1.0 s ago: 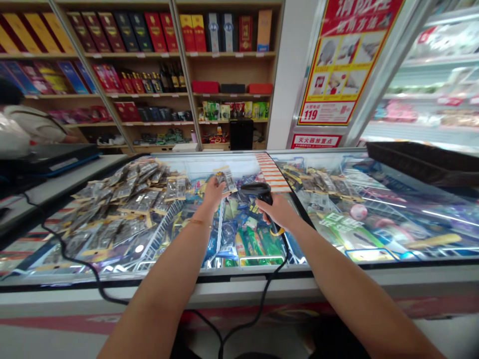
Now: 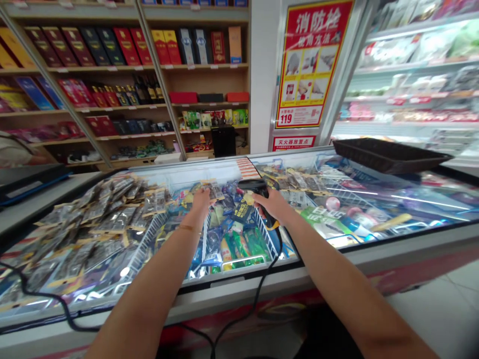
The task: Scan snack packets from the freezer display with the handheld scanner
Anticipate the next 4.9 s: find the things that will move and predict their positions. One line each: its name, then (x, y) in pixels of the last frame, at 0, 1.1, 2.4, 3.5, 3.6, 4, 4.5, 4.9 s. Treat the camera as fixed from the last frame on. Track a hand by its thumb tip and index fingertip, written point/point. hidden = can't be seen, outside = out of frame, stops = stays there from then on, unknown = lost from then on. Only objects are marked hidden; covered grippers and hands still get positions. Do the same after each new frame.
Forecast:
black and yellow handheld barcode scanner: (259, 192) (277, 186) (248, 199) (248, 197) (267, 191) (316, 181) (317, 181) (268, 185)
clear snack packet with yellow header: hidden hidden (196, 187) (216, 189) (219, 189) (267, 181) (283, 181) hidden
right hand: (250, 197)/(258, 200) (265, 188)/(272, 191) (238, 204)/(245, 206) (240, 203)/(246, 205) (257, 195)/(264, 198) (304, 183)/(311, 186) (303, 181)/(310, 185) (257, 188)/(265, 190)

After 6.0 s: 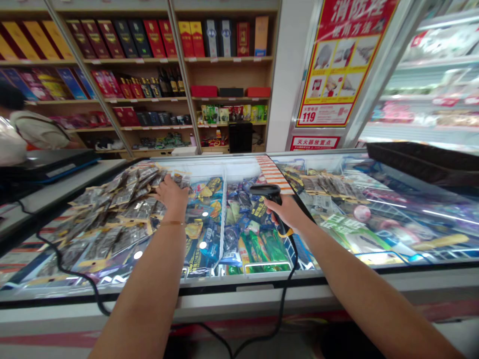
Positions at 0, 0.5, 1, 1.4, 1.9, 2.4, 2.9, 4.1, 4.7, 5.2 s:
black and yellow handheld barcode scanner: (272, 198) (272, 199) (269, 199) (268, 200) (269, 200) (331, 186) (380, 186) (276, 195) stops
clear snack packet with yellow header: (174, 182) (174, 174) (227, 184) (229, 184) (228, 185) (266, 179) (308, 177) hidden hidden hidden
clear snack packet with yellow header: hidden hidden hidden hidden hidden hidden hidden hidden (189, 189) (219, 184)
left hand: (187, 188)/(169, 177) (177, 177)/(170, 173) (232, 186)/(223, 182) (230, 189)/(224, 183) (231, 189)/(223, 183) (268, 179)/(262, 177) (310, 177)/(303, 169) (182, 191)/(174, 186) (191, 196)/(184, 186) (221, 192)/(216, 185)
right hand: (260, 202)/(269, 205) (262, 203)/(268, 206) (260, 206)/(267, 208) (261, 207)/(268, 211) (259, 208)/(268, 210) (316, 188)/(325, 193) (362, 185)/(370, 190) (264, 198)/(271, 200) stops

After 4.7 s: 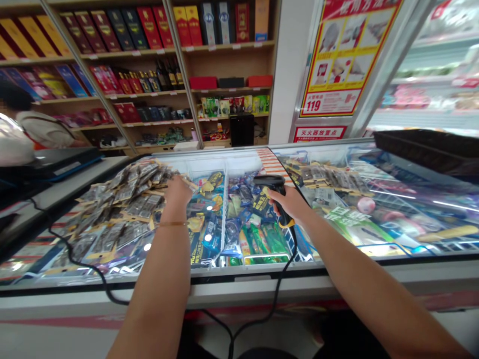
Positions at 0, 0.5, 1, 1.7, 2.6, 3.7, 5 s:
black and yellow handheld barcode scanner: (276, 189) (275, 190) (267, 192) (270, 189) (400, 184) (273, 191) (268, 190)
clear snack packet with yellow header: (189, 184) (218, 178) (219, 175) (219, 175) (328, 170) hidden hidden
left hand: (191, 191)/(184, 181) (220, 186)/(216, 180) (220, 182)/(219, 179) (222, 180)/(221, 180) (333, 168)/(321, 162) (184, 186)/(178, 185) (224, 179)/(222, 176)
right hand: (264, 192)/(272, 195) (263, 194)/(271, 195) (258, 199)/(266, 201) (261, 194)/(268, 197) (375, 181)/(389, 187) (262, 193)/(270, 196) (258, 198)/(266, 200)

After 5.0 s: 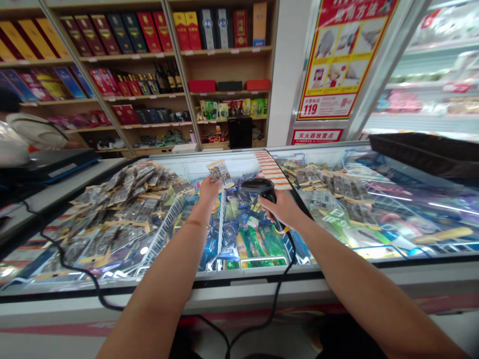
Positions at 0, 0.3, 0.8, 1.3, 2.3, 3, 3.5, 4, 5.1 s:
black and yellow handheld barcode scanner: (265, 192) (265, 192) (306, 182) (387, 181) (263, 190) (261, 194) (258, 192) (258, 193) (397, 181)
clear snack packet with yellow header: (221, 175) (222, 175) (255, 170) hidden hidden hidden hidden hidden hidden
clear snack packet with yellow header: hidden hidden hidden hidden hidden (208, 184) (218, 175) (218, 176) (313, 163)
left hand: (221, 182)/(219, 178) (225, 180)/(221, 179) (256, 174)/(255, 176) unknown
right hand: (255, 201)/(263, 203) (256, 201)/(264, 203) (292, 182)/(300, 187) (364, 179)/(375, 187) (254, 191)/(260, 194) (252, 199)/(259, 200) (252, 200)/(258, 203) (250, 202)/(258, 205) (377, 179)/(387, 184)

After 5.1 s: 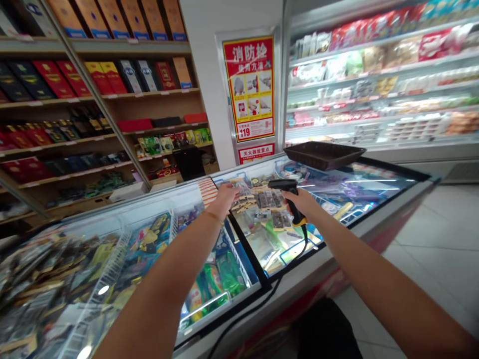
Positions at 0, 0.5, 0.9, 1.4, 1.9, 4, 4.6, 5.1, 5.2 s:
black and yellow handheld barcode scanner: (290, 192) (270, 194) (206, 212) (200, 225) (199, 227) (196, 231) (253, 206) (271, 202) (255, 205)
clear snack packet with yellow header: hidden hidden hidden hidden hidden (168, 221) (218, 219) hidden hidden
left hand: (243, 189)/(235, 186) (229, 193)/(224, 191) (150, 225)/(144, 223) (8, 262)/outside (68, 249)/(31, 265) (165, 227)/(165, 222) (218, 219)/(211, 215) unknown
right hand: (279, 193)/(285, 196) (258, 193)/(266, 197) (194, 214)/(202, 217) (187, 229)/(198, 230) (185, 231)/(197, 231) (187, 242)/(195, 241) (243, 210)/(250, 214) (261, 205)/(266, 208) (247, 208)/(252, 211)

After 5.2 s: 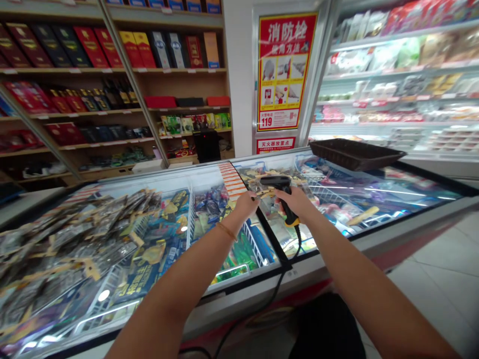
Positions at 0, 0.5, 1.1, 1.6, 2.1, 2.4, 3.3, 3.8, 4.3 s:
black and yellow handheld barcode scanner: (282, 189) (229, 195) (232, 201) (233, 201) (227, 206) (226, 206) (268, 191) (321, 181) (278, 186)
clear snack packet with yellow header: hidden hidden (112, 201) (176, 186) (193, 194) (193, 194) (229, 188) (279, 178) hidden
left hand: (258, 202)/(258, 197) (138, 193)/(129, 189) (126, 204)/(104, 204) (175, 187)/(170, 183) (190, 195)/(185, 193) (191, 197)/(185, 193) (228, 186)/(221, 186) (279, 174)/(275, 172) (231, 183)/(230, 180)
right hand: (273, 192)/(278, 195) (219, 198)/(224, 200) (222, 204)/(229, 206) (223, 204)/(229, 207) (217, 212)/(225, 215) (217, 214)/(225, 217) (257, 194)/(265, 198) (309, 182)/(315, 185) (268, 187)/(274, 191)

